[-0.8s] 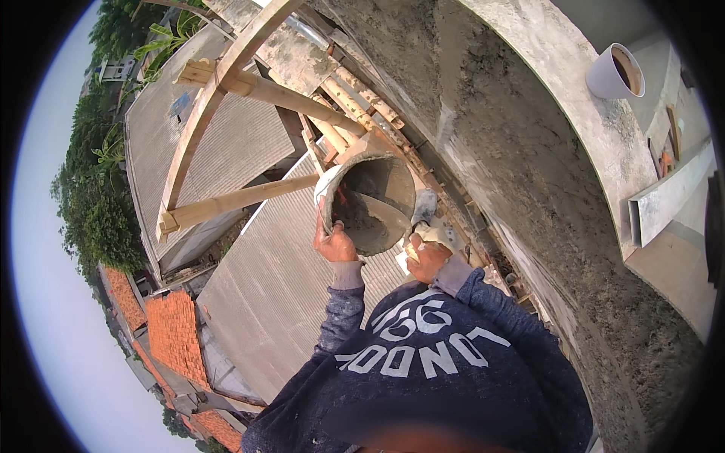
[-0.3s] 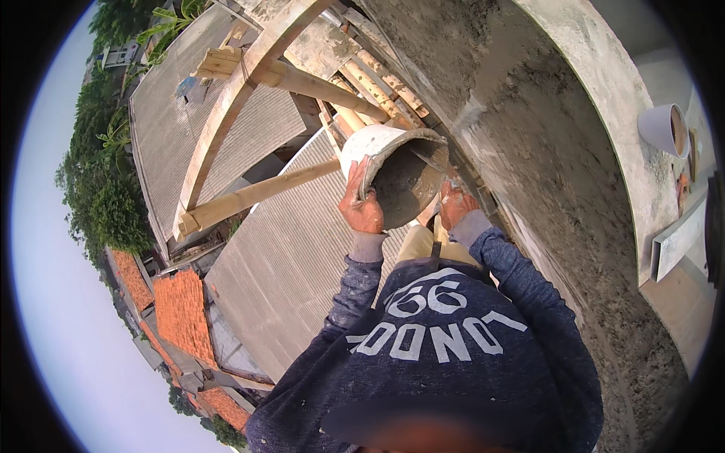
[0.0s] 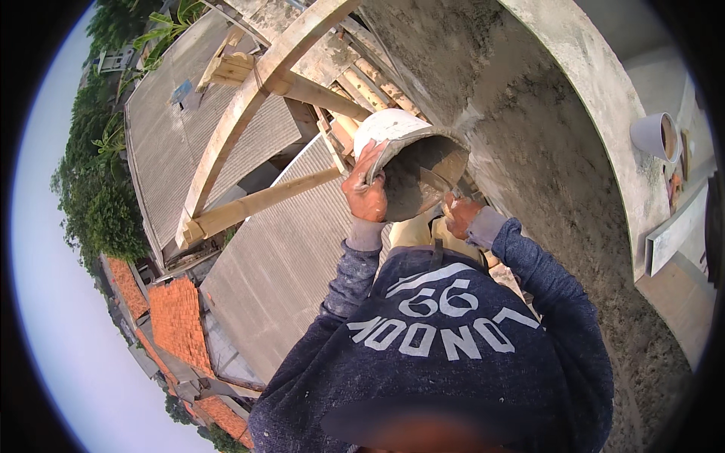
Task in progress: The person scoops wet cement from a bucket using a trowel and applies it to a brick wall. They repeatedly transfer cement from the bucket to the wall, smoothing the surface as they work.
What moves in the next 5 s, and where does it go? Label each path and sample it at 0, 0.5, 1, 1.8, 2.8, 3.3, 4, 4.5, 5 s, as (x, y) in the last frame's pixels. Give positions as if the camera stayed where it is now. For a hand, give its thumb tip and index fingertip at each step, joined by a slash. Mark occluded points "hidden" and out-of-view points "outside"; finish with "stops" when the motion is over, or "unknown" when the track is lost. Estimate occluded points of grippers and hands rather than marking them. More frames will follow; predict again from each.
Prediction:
white cement bucket with wire handle: (410, 165) (439, 126) (432, 113) (483, 152) (511, 175) (489, 128) (479, 159) (476, 160) (442, 107)
wooden-handled steel trowel: (437, 187) (494, 190) (453, 167) (483, 190) (459, 208) (441, 143) (440, 175) (443, 190) (383, 375)
left hand: (379, 178)/(379, 144) (441, 156)/(459, 140) (387, 115)/(399, 83) (447, 139)/(477, 122) (464, 144)/(510, 127) (458, 103)/(486, 80) (474, 126)/(494, 116) (474, 127)/(489, 107) (442, 74)/(443, 74)
right hand: (451, 223)/(453, 195) (486, 211)/(495, 192) (458, 197)/(474, 170) (476, 217)/(492, 194) (447, 228)/(467, 207) (414, 157)/(434, 149) (410, 183)/(413, 178) (413, 186)/(420, 184) (394, 346)/(402, 350)

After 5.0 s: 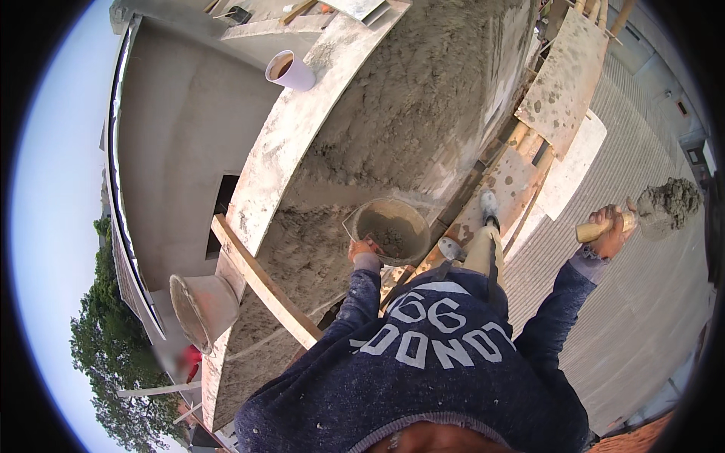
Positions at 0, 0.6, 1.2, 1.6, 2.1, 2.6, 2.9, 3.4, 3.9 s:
white cement bucket with wire handle: (391, 231) (392, 237) (426, 194) (433, 183) (405, 203) (384, 246) (390, 240) (408, 212) (403, 185)
wooden-handled steel trowel: (643, 216) (394, 160) (462, 199) (454, 216) (480, 202) (654, 231) (380, 145) (429, 185) (475, 164)
left hand: (361, 237)/(361, 237) (362, 245)/(375, 235) (400, 204)/(391, 185) (408, 196)/(401, 170) (377, 207)/(371, 199) (357, 249)/(359, 248) (362, 243)/(359, 237) (383, 219)/(379, 213) (364, 189)/(358, 175)
right hand: (611, 215)/(615, 202) (388, 210)/(403, 184) (478, 218)/(480, 197) (461, 242)/(461, 234) (489, 224)/(486, 226) (619, 205)/(634, 210) (397, 193)/(406, 169) (430, 234)/(444, 206) (457, 216)/(479, 200)

